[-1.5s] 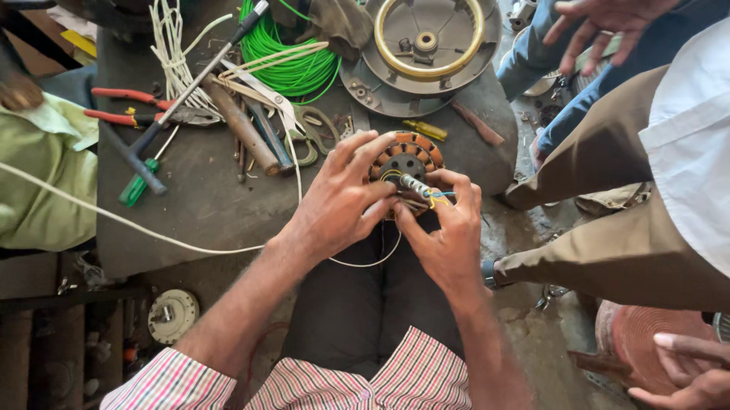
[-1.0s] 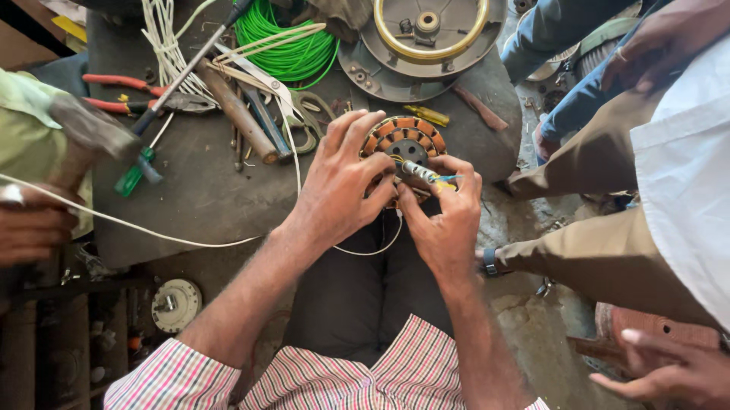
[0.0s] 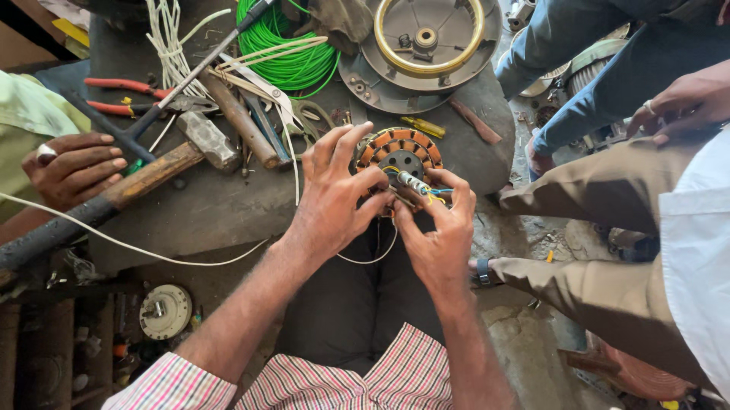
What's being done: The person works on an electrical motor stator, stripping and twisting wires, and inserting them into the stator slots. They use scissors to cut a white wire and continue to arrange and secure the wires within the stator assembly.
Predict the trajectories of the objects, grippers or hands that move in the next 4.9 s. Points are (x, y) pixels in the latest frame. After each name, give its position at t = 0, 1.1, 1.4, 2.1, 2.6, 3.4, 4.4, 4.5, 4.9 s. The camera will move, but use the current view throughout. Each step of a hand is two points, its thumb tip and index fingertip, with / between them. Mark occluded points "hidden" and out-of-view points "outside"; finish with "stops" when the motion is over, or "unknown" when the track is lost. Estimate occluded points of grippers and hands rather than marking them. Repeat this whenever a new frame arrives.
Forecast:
right hand: (397, 207)/(406, 188) (414, 197)/(413, 178) (411, 196)/(416, 176) (400, 205)/(408, 184) (401, 198)/(412, 179) (411, 200)/(411, 179) (400, 199)/(411, 185) (400, 197)/(413, 186) (401, 194)/(422, 181)

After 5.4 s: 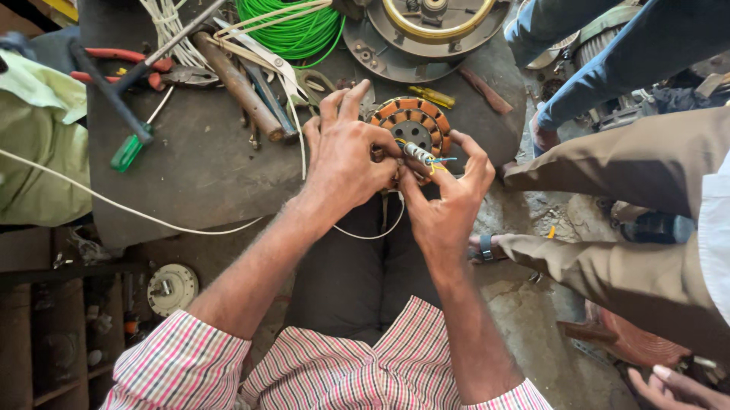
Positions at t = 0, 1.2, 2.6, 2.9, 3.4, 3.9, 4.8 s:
left hand: (389, 170)/(395, 152) (389, 178)/(392, 161) (395, 172)/(381, 149) (395, 169)/(373, 142) (395, 169)/(379, 165) (394, 170)/(378, 150) (395, 171)/(383, 142)
right hand: (403, 174)/(416, 161) (434, 157)/(447, 155) (414, 188)/(426, 168) (414, 185)/(432, 169) (413, 128)/(416, 122) (424, 126)/(423, 111) (444, 158)/(446, 147)

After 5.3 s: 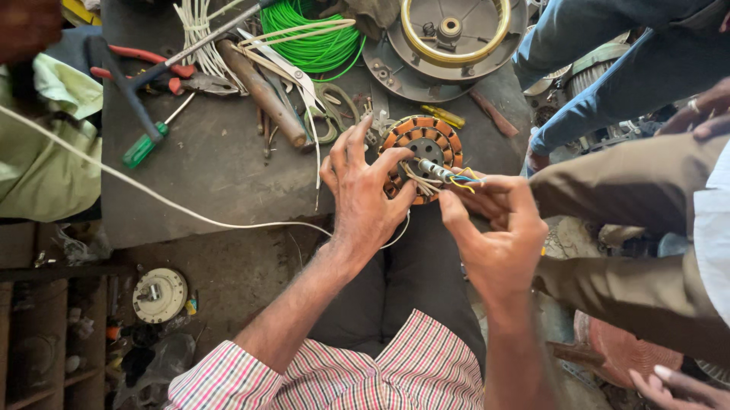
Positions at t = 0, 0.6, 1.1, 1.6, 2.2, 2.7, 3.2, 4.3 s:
left hand: (411, 186)/(407, 156) (409, 188)/(406, 157) (411, 189)/(409, 158) (411, 189)/(409, 158) (412, 184)/(406, 155) (412, 187)/(403, 165) (419, 192)/(417, 176) (424, 189)/(404, 171)
right hand: (448, 193)/(474, 176) (458, 176)/(466, 178) (462, 177)/(474, 176) (456, 178)/(475, 174) (420, 179)/(432, 170) (424, 181)/(434, 166) (455, 196)/(462, 186) (439, 184)/(440, 168)

